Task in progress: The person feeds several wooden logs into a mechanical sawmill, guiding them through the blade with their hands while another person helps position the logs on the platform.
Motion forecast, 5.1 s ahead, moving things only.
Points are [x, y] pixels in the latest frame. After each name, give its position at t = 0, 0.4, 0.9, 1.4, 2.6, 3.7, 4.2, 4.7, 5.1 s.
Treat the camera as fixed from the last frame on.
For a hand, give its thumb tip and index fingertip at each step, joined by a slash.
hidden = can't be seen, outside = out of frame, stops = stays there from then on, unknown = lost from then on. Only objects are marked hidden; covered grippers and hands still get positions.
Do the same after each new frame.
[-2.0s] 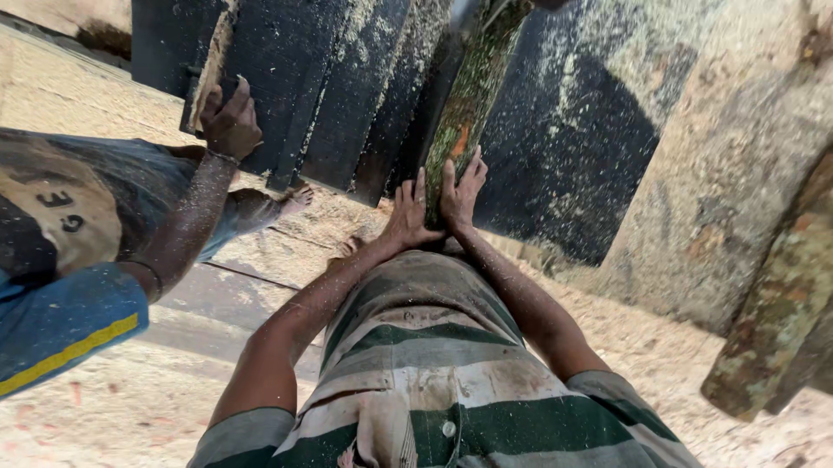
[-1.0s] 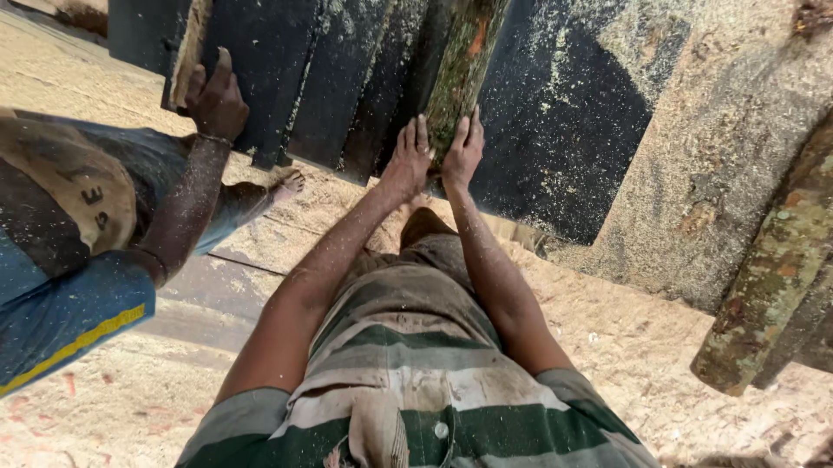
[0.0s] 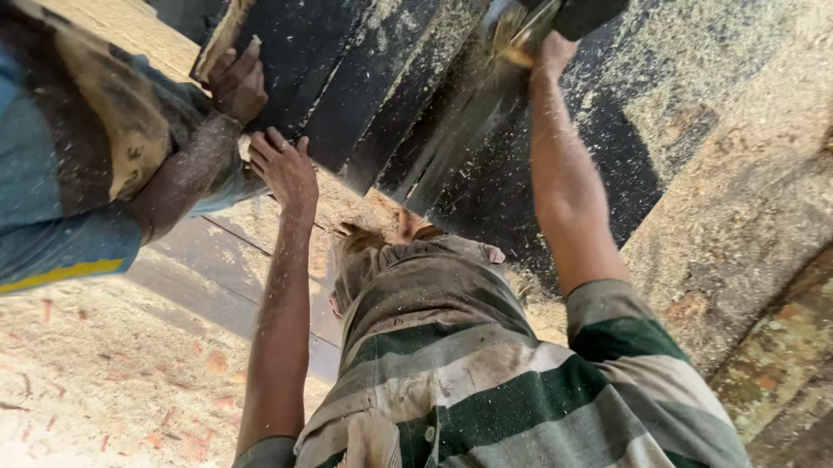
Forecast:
mossy green-barked log: [527, 29] [550, 58] [581, 99] [566, 165] [506, 102] [502, 54] [512, 29] hidden hidden
long thin dark metal strip: hidden hidden [409, 161] [452, 128] [452, 128] [452, 128] [452, 128] [431, 107] [425, 192]
left hand: [306, 135]/[267, 126] [338, 238]/[340, 240] [380, 208]/[338, 209] [372, 291]/[353, 275] [434, 194]/[440, 179] [458, 89]/[469, 56] [411, 210]/[405, 192] [381, 172]/[382, 180] [376, 286]/[381, 284]
right hand: [578, 5]/[577, 2] [446, 173]/[433, 161] [436, 136]/[446, 116] [539, 174]/[597, 158] [454, 122]/[510, 118] [503, 109]/[517, 91] [470, 182]/[499, 154] [579, 304]/[605, 314] [521, 342]/[518, 356]

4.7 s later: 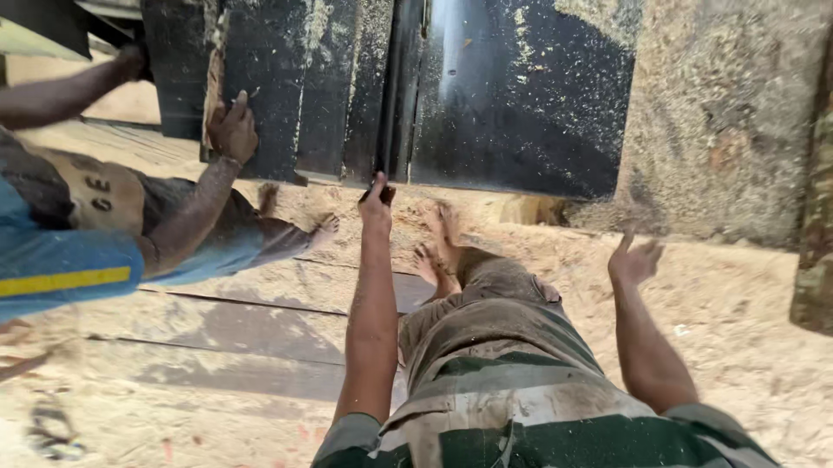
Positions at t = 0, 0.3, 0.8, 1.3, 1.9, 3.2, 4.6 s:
lichen-spotted log with orange patches: [817, 227] [817, 227] [817, 227] [813, 281] outside [600, 253] [524, 241]
long thin dark metal strip: [393, 97] [411, 167] [316, 216] [297, 170] hidden hidden hidden
left hand: [379, 176]/[384, 184] [410, 279]/[416, 277] [296, 280]/[292, 267] [264, 237]/[272, 226] [402, 293]/[395, 293] [551, 381]/[501, 331] [502, 415]/[485, 365]
right hand: [621, 224]/[656, 225] [586, 293]/[593, 311] [572, 281]/[573, 290] [782, 283]/[809, 287] [743, 235]/[812, 244] [549, 343]/[572, 310] [495, 390]/[536, 337]

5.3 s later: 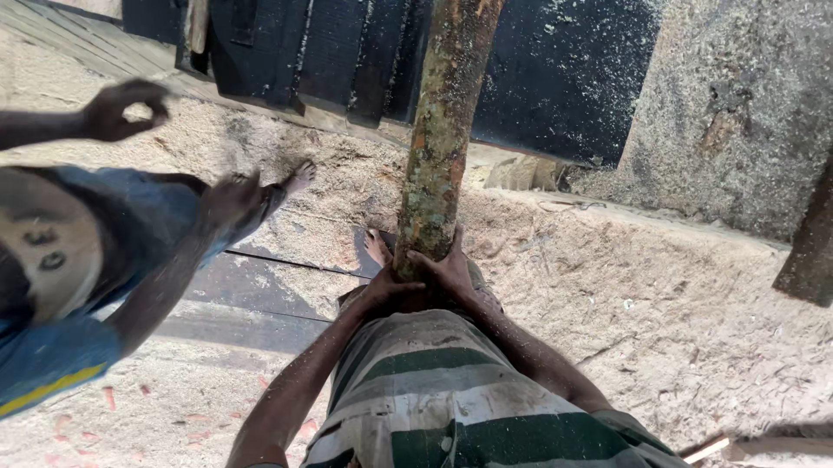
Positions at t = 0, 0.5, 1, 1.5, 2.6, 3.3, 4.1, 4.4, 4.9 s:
lichen-spotted log with orange patches: [445, 117] [454, 121] [460, 89] [467, 7] outside outside outside outside outside
left hand: [421, 288]/[417, 258] [425, 281]/[423, 261] [431, 244]/[427, 224] [442, 169]/[432, 157] [492, 30]/[440, 18] outside/[433, 2] outside outside [407, 141]/[398, 134]
right hand: [412, 256]/[457, 223] [418, 249]/[460, 217] [422, 213]/[467, 176] [433, 133]/[482, 97] outside outside outside outside outside

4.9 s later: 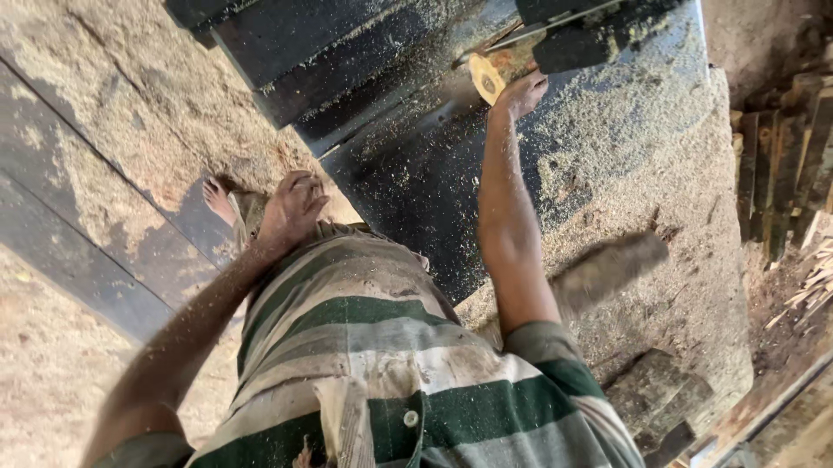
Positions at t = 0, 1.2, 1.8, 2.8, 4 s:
lichen-spotted log with orange patches: [510, 65] [535, 150] [473, 219] [406, 214] [451, 150]
left hand: [330, 201]/[325, 187] [291, 255]/[287, 235] [353, 300]/[346, 258] [257, 327]/[255, 287] [327, 251]/[325, 178]
right hand: [552, 67]/[543, 72] [494, 245]/[503, 244] [380, 234]/[447, 258] [322, 283]/[340, 275] [367, 201]/[397, 214]

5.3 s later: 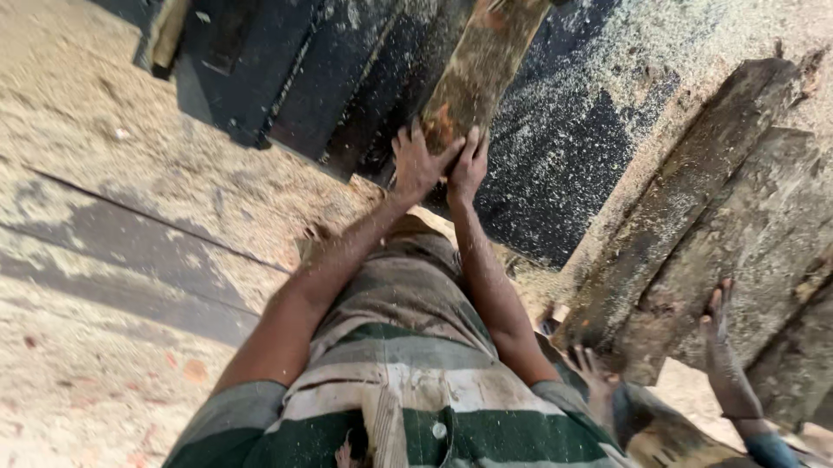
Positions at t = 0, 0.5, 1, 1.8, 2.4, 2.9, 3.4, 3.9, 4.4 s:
lichen-spotted log with orange patches: [484, 65] [447, 47] [473, 28] [502, 88] [502, 88] [413, 240] [366, 251] [371, 218] [364, 212]
left hand: [463, 148]/[413, 121] [442, 112]/[394, 86] [282, 220]/[276, 219] [281, 264]/[243, 252] [331, 315]/[325, 302] [331, 328]/[328, 319] [269, 380]/[260, 357] [275, 355]/[272, 340] [296, 322]/[291, 317]
right hand: [475, 132]/[488, 126] [489, 58]/[496, 59] [519, 7]/[520, 12] [336, 163]/[352, 159] [455, 323]/[453, 302] [391, 296]/[375, 282] [337, 290]/[382, 270] [347, 250]/[391, 242] [356, 208]/[387, 205]

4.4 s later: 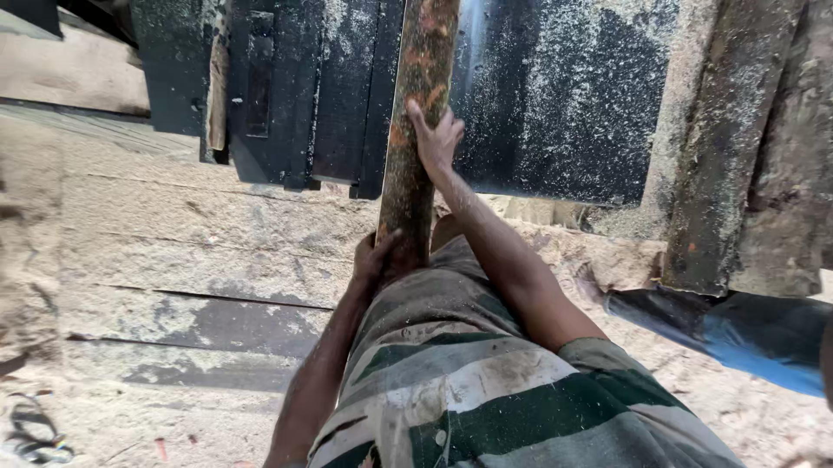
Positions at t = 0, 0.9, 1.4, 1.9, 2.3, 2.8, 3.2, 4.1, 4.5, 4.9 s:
lichen-spotted log with orange patches: [419, 104] [427, 98] [441, 78] [416, 38] [390, 40] hidden hidden hidden hidden hidden
dark gray-brown log: [731, 137] [731, 137] [731, 137] [731, 137] [731, 137] [731, 137] [731, 137] [577, 177] [568, 172] [582, 129]
left hand: [399, 230]/[396, 236] [412, 243]/[405, 210] [416, 173]/[416, 143] [400, 56]/[391, 17] [400, 127]/[381, 103] [385, 335]/[368, 338] [388, 359]/[373, 373] [557, 301]/[527, 300] [572, 292]/[549, 283] [591, 253]/[571, 241]
right hand: [413, 108]/[446, 105] [436, 205]/[450, 180] [445, 145]/[461, 125] [484, 106]/[477, 85] [486, 203]/[498, 167] [551, 243]/[556, 225] [715, 322]/[652, 296] [593, 324]/[601, 304] [586, 311]/[594, 278] [600, 246]/[613, 201]

